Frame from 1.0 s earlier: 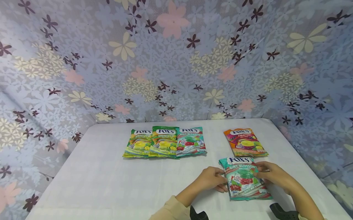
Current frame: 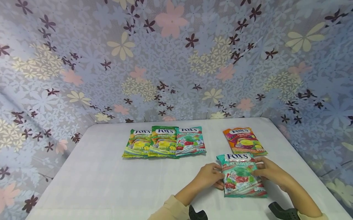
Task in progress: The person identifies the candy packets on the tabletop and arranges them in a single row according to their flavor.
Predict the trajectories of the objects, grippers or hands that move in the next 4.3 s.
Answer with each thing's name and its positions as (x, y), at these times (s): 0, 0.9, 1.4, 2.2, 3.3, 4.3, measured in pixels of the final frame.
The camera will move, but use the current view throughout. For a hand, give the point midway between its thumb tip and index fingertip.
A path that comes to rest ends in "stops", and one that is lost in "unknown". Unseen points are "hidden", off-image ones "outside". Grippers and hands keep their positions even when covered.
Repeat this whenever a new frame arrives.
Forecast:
teal Fox's Mint Blossom candy packet: (242, 175) (216, 159) (204, 151) (202, 150) (202, 151) (207, 149)
left hand: (228, 171) (204, 153) (194, 144) (193, 143) (193, 144) (197, 145)

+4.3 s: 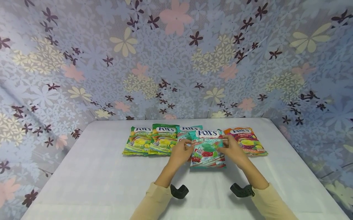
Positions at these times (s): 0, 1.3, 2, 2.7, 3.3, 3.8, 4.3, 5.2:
teal Fox's Mint Blossom candy packet: (208, 149) (216, 137) stops
left hand: (198, 144) (209, 139) (209, 143) (209, 144) (226, 142) (238, 151) (238, 150) (234, 145)
right hand: (223, 142) (229, 133) (228, 135) (236, 130) (253, 132) (260, 136) unknown

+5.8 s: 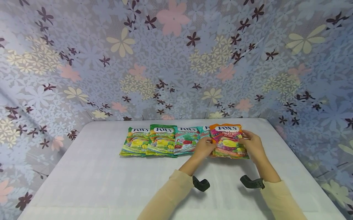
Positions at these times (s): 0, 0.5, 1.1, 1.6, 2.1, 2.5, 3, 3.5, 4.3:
orange Fox's Fruits candy packet: (228, 141) (218, 142) (210, 141) (205, 140) (204, 140) (204, 140) (203, 139) (204, 139) (210, 141)
left hand: (220, 142) (210, 143) (202, 139) (198, 139) (197, 140) (196, 139) (195, 140) (196, 141) (202, 144)
right hand: (244, 134) (234, 136) (226, 135) (222, 133) (222, 133) (222, 133) (222, 132) (223, 132) (228, 134)

